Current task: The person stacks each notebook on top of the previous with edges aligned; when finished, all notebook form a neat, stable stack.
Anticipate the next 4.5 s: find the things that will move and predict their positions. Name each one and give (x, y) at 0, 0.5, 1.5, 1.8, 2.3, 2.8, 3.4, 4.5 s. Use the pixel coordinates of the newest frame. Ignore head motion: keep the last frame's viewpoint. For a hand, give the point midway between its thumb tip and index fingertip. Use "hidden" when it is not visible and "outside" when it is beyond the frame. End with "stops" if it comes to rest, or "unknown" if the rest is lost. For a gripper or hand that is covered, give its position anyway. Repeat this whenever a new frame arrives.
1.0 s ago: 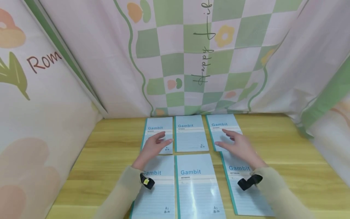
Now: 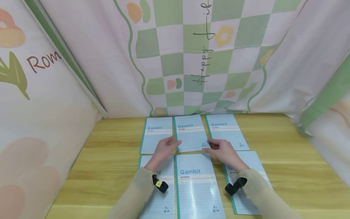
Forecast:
light blue Gambit notebook: (191, 132) (191, 132) (189, 131) (184, 132) (168, 135) (159, 133) stops
left hand: (184, 138) (186, 136) (185, 139) (177, 140) (160, 143) (150, 142) stops
right hand: (212, 143) (213, 143) (213, 139) (207, 142) (191, 144) (180, 142) (177, 144) (177, 145)

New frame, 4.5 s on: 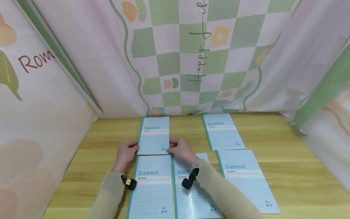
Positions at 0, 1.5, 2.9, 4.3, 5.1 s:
left hand: (146, 143) (173, 132) (216, 137) (220, 138) (214, 138)
right hand: (174, 144) (223, 129) (247, 134) (246, 133) (240, 134)

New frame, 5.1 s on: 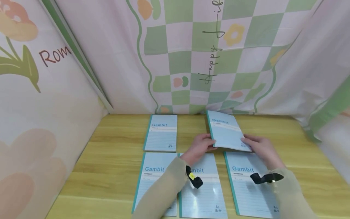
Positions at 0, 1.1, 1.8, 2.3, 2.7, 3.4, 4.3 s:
light blue Gambit notebook: (227, 130) (193, 133) (174, 131) (165, 131) (162, 132) stops
left hand: (223, 138) (183, 143) (164, 142) (155, 141) (152, 141) stops
right hand: (250, 136) (216, 140) (195, 138) (186, 136) (182, 137) stops

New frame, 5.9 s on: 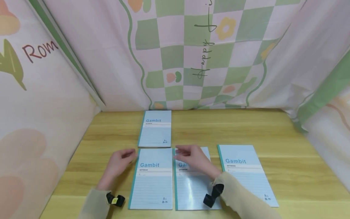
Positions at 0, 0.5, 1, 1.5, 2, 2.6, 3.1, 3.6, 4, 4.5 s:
light blue Gambit notebook: (152, 177) (152, 177) (153, 178) (153, 178) (153, 178) (154, 175) (153, 161) (154, 142) (155, 127) (156, 127)
left hand: (143, 151) (143, 158) (143, 159) (144, 159) (145, 160) (145, 156) (142, 145) (144, 134) (146, 132) (148, 129)
right hand: (182, 151) (179, 162) (177, 165) (177, 165) (177, 165) (180, 161) (179, 162) (179, 144) (178, 131) (176, 130)

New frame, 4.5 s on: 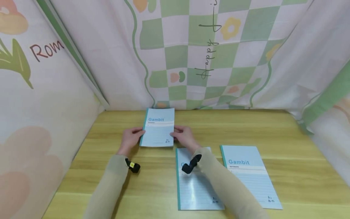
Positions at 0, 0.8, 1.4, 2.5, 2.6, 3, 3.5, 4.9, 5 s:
left hand: (151, 129) (152, 129) (151, 129) (171, 149) (174, 153) (182, 164) (183, 167) (190, 162) (189, 162)
right hand: (179, 130) (179, 130) (179, 130) (215, 142) (218, 145) (222, 159) (222, 165) (221, 162) (221, 161)

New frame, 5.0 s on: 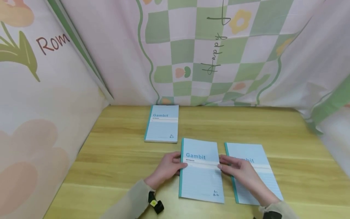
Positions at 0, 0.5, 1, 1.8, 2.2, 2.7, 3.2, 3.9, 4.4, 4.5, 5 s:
light blue Gambit notebook: (201, 168) (198, 156) (178, 129) (164, 121) stops
left hand: (193, 159) (190, 146) (169, 130) (157, 122) (169, 120) (220, 158) (238, 170) (237, 167) (239, 165) stops
right hand: (226, 159) (222, 156) (201, 134) (184, 127) (202, 125) (258, 145) (277, 159) (277, 161) (276, 160) (274, 159) (272, 160)

